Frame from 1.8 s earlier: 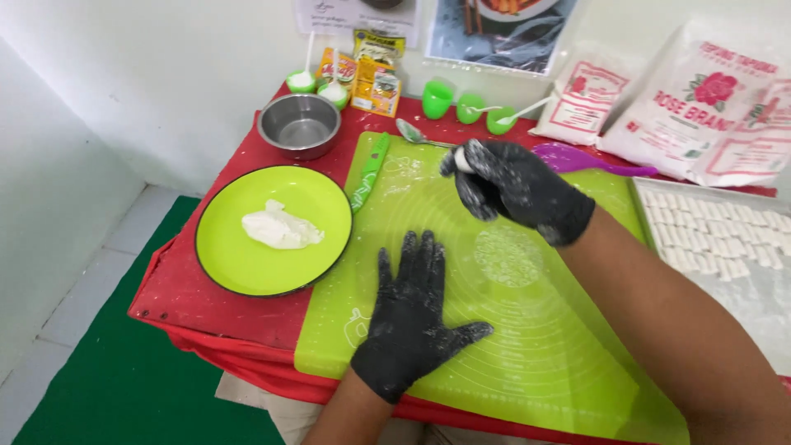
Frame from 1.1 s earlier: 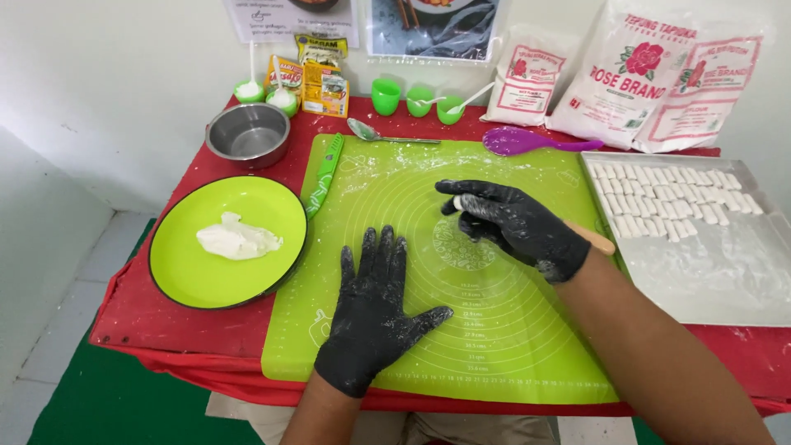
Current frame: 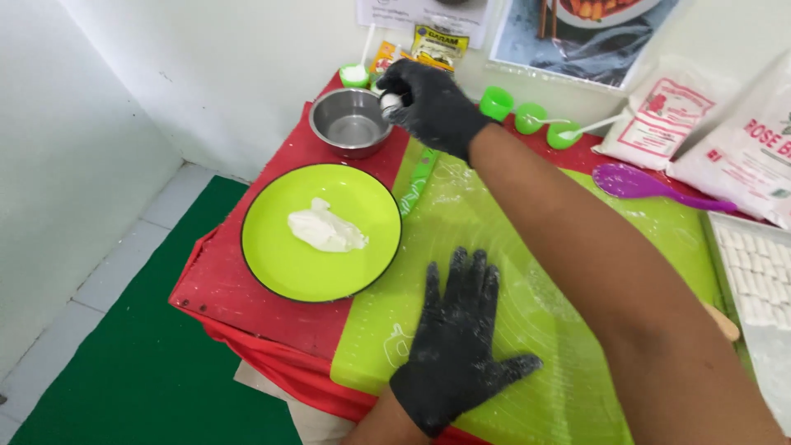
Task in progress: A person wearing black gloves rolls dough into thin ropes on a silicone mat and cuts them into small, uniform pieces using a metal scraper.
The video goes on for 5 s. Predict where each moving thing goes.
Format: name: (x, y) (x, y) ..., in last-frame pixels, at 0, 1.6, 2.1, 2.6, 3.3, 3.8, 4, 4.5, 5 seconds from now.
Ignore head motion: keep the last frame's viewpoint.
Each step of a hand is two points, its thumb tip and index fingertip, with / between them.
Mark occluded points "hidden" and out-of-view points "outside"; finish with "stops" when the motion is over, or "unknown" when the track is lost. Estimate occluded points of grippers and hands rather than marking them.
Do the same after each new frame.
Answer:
small white dough piece: (391, 104) (643, 239) hidden hidden hidden hidden hidden (581, 239) (594, 238)
left hand: (538, 359)/(493, 269) (536, 336)/(504, 259) (565, 168)/(624, 170) (574, 190)/(607, 182) (550, 165)/(596, 150) (536, 151)/(582, 139) (622, 191)/(662, 190) (519, 167)/(528, 120) (627, 218)/(625, 212)
right hand: (386, 110)/(377, 85) (645, 201)/(634, 230) (602, 226)/(611, 202) (567, 221)/(562, 225) (581, 250)/(577, 222) (572, 232)/(591, 176) (579, 226)/(590, 173) (560, 253)/(571, 223) (615, 229)/(628, 193)

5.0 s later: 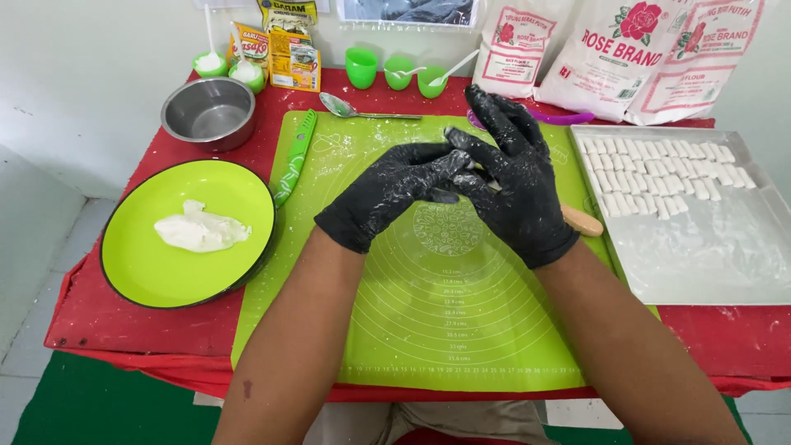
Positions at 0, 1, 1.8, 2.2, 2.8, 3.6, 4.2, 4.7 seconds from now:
small white dough piece: (431, 178) (455, 169) (441, 178) (440, 185) (440, 196) hidden hidden hidden
left hand: (460, 152)/(468, 147) (461, 183)/(460, 147) (415, 119)/(451, 108) (425, 132)/(460, 122) (316, 99)/(320, 50) (418, 302)/(367, 232) (423, 306)/(358, 234) (423, 305)/(352, 233)
right hand: (449, 165)/(445, 128) (440, 175)/(447, 156) (449, 154)/(435, 110) (444, 144)/(446, 101) (435, 212)/(425, 184) (433, 259)/(402, 220) (425, 285)/(410, 224) (340, 170)/(323, 129)

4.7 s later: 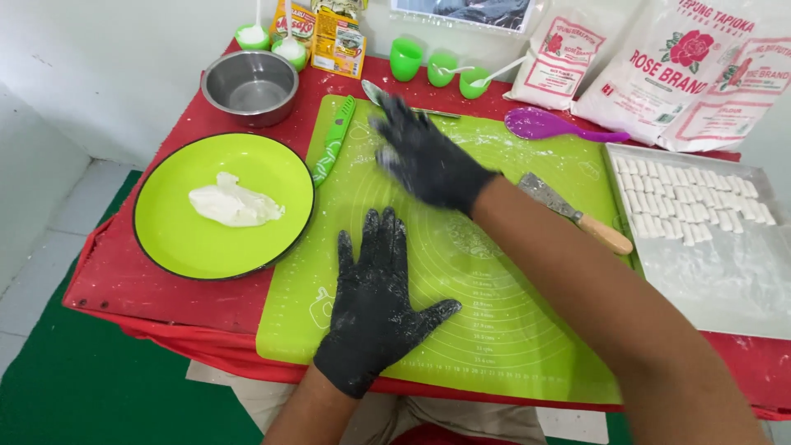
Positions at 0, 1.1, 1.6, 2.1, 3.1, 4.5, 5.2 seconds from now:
small white dough piece: hidden (427, 195) (483, 242) (489, 246) (500, 256) (500, 256) (410, 207)
right hand: (382, 159)/(371, 115) (368, 139)/(346, 99) (499, 320)/(480, 255) (438, 258)/(421, 202) (539, 345)/(528, 281) (534, 349)/(513, 282) (357, 155)/(345, 113)

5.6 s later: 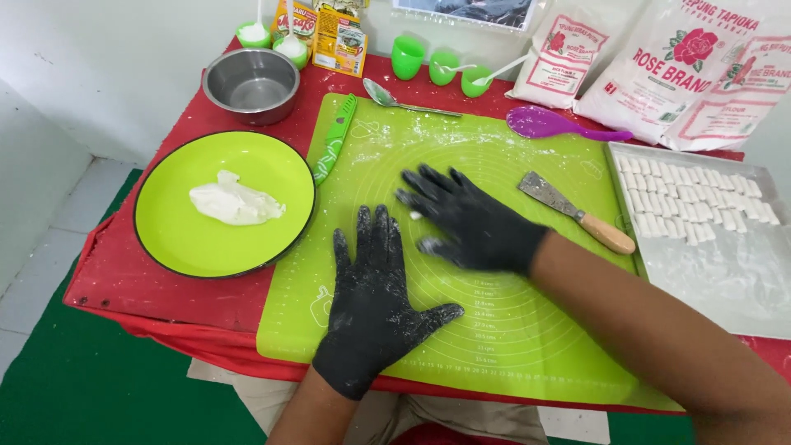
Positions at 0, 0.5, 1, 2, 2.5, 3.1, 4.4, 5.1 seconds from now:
small white dough piece: (417, 215) (480, 250) (416, 224) (517, 281) (476, 261) (435, 240) (491, 259) (424, 221)
right hand: (419, 247)/(397, 190) (537, 324)/(526, 274) (366, 175)/(361, 128) (545, 391)/(514, 309) (431, 258)/(414, 202) (392, 212)/(377, 166) (520, 368)/(509, 292) (364, 169)/(361, 116)

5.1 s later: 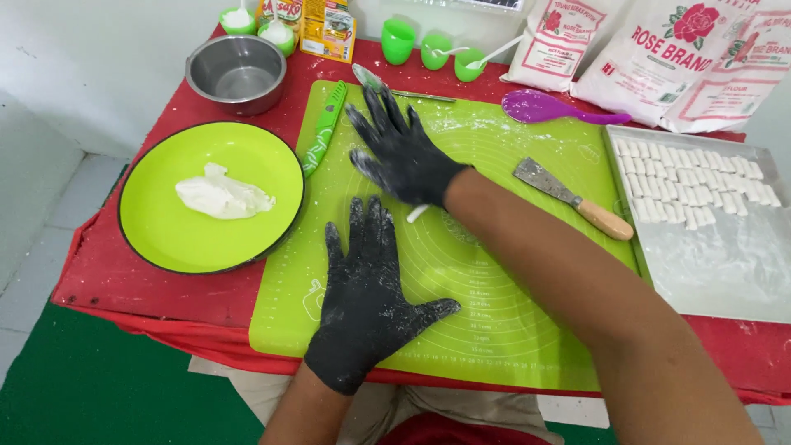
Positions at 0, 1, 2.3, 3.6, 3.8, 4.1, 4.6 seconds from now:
small white dough piece: (418, 211) (426, 196) stops
metal scraper with wooden handle: (576, 201) (576, 201) (579, 174) (496, 141) (493, 141) (490, 142) (475, 144)
left hand: (454, 303)/(382, 215) (454, 304)/(384, 216) (434, 303)/(386, 225) (437, 138)/(426, 122) (444, 140)/(430, 117) stops
right hand: (354, 159)/(350, 104) (436, 210)/(424, 154) (587, 195)/(583, 165) (483, 139)/(487, 151) (479, 137)/(483, 149) (476, 140)/(480, 150) (461, 146)/(468, 155)

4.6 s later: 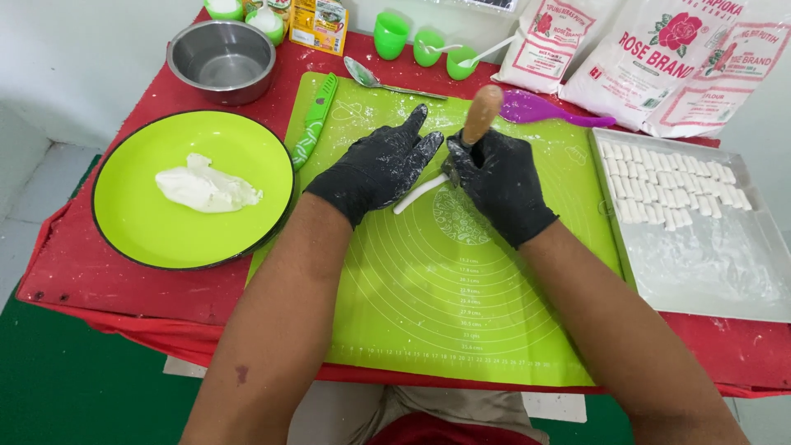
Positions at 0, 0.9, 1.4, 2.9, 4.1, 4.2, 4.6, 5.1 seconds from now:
metal scraper with wooden handle: (468, 140) (573, 132) (557, 117) (596, 117) (548, 123) (532, 115) (477, 133) (457, 142)
left hand: (437, 135)/(418, 113) (451, 140)/(447, 113) (472, 164)/(478, 143) (209, 158)/(195, 145) (410, 134)/(419, 123) (413, 136)/(420, 123) (409, 142)/(414, 121) (407, 148)/(415, 122)
right hand: (454, 142)/(460, 152) (548, 130)/(543, 136) (538, 116)/(532, 116) (584, 107)/(555, 110) (525, 126)/(529, 129) (504, 120)/(507, 124) (458, 134)/(462, 142) (441, 139)/(445, 151)

